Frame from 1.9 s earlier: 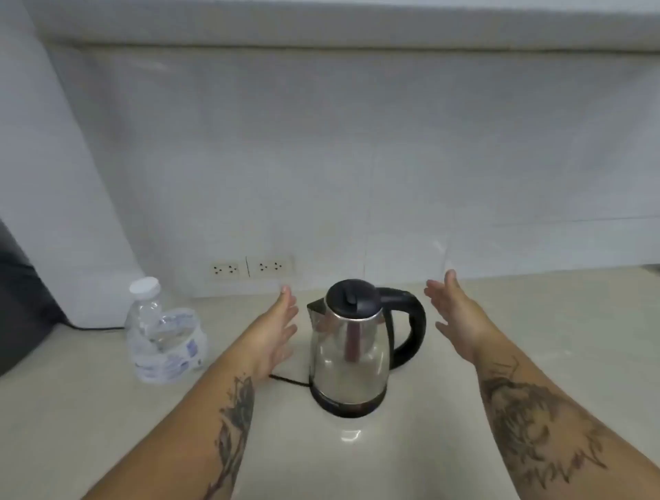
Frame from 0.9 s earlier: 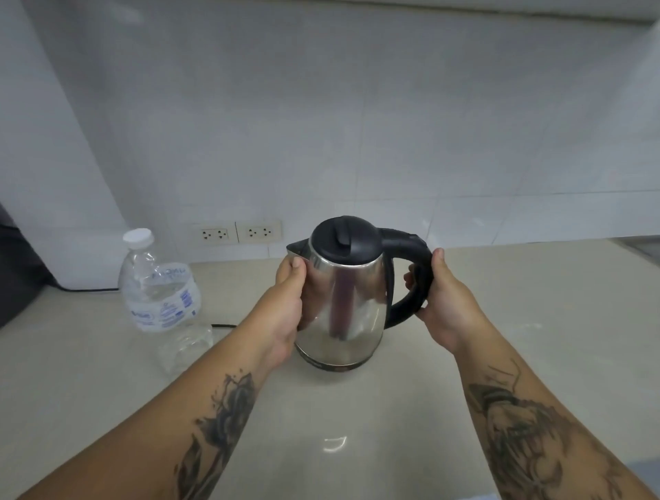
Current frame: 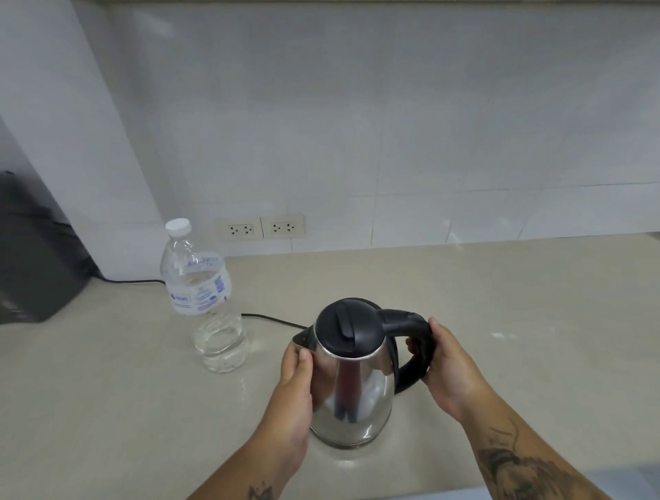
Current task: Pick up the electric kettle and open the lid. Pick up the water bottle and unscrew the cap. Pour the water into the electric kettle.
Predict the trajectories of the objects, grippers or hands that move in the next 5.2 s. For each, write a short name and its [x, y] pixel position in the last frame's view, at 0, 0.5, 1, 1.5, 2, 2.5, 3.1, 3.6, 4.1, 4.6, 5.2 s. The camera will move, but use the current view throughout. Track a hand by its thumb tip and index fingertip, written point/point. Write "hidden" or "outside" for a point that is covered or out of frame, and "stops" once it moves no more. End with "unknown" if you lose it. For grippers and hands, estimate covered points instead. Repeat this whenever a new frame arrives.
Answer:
clear plastic water bottle: [204, 300] [204, 300] [204, 300] [204, 300] [204, 300] [204, 300] [198, 301] [190, 306] [212, 319] [207, 324] [199, 321]
white bottle cap: [177, 227] [177, 227] [177, 227] [177, 227] [177, 227] [177, 227] [170, 218] [163, 209] [401, 219] [429, 272] [429, 269]
left hand: [309, 348]/[327, 337] [309, 316]/[325, 319] [307, 321]/[331, 326] [307, 321]/[334, 327] [306, 317]/[328, 331] [198, 320]/[147, 301] [221, 317]/[205, 292] [204, 332]/[200, 294] [221, 349]/[204, 291] [203, 341]/[202, 292] [194, 330]/[203, 285]
right hand: [427, 320]/[403, 321] [343, 302]/[354, 285] [345, 303]/[353, 306] [429, 294]/[413, 300] [463, 261]/[428, 271] [248, 180]/[256, 198] [152, 218]/[181, 223] [173, 213]/[140, 221] [397, 226]/[373, 214] [428, 280]/[406, 263] [427, 277]/[409, 260]

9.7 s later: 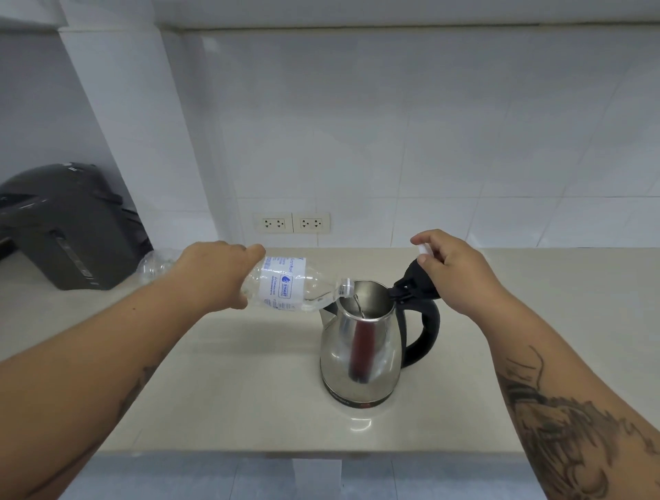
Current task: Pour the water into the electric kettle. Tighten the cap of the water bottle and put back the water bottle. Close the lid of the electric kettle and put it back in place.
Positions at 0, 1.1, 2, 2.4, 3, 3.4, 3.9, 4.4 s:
white bottle cap: [425, 249] [251, 212] stops
left hand: [242, 290]/[251, 254] [276, 301]/[261, 272] [276, 304]/[260, 276] [267, 315]/[249, 281] [313, 289]/[316, 296] [327, 298]/[340, 307] [322, 306]/[332, 318] [325, 300]/[334, 316]
right hand: [423, 254]/[410, 240] [249, 216]/[242, 207] [232, 210]/[254, 212] [277, 163]/[308, 163] [473, 278]/[466, 270] [445, 274]/[441, 272] [360, 275]/[360, 247] [359, 271]/[369, 251]

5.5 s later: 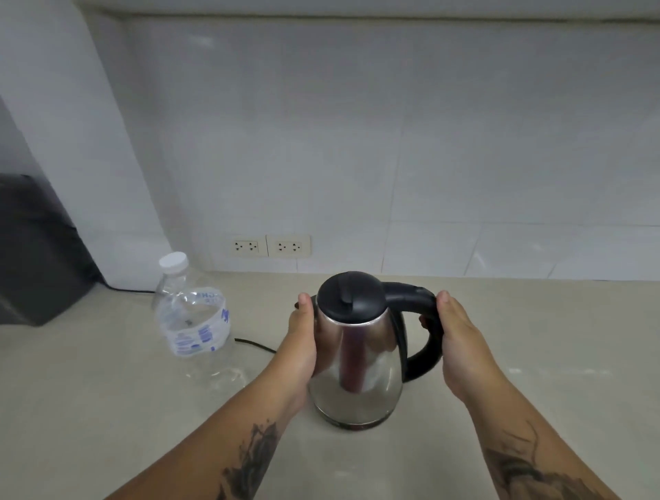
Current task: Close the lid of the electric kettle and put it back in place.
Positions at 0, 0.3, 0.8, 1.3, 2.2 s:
steel electric kettle with black lid and handle: [356, 350] [356, 332] [360, 332] [358, 335] [357, 337]
left hand: [302, 292]/[323, 300] [314, 279]/[325, 287] [323, 285]/[330, 294] [323, 282]/[327, 290] [330, 279]/[332, 298]
right hand: [442, 293]/[419, 296] [431, 282]/[410, 289] [433, 287]/[414, 288] [435, 293]/[428, 269] [424, 312]/[418, 272]

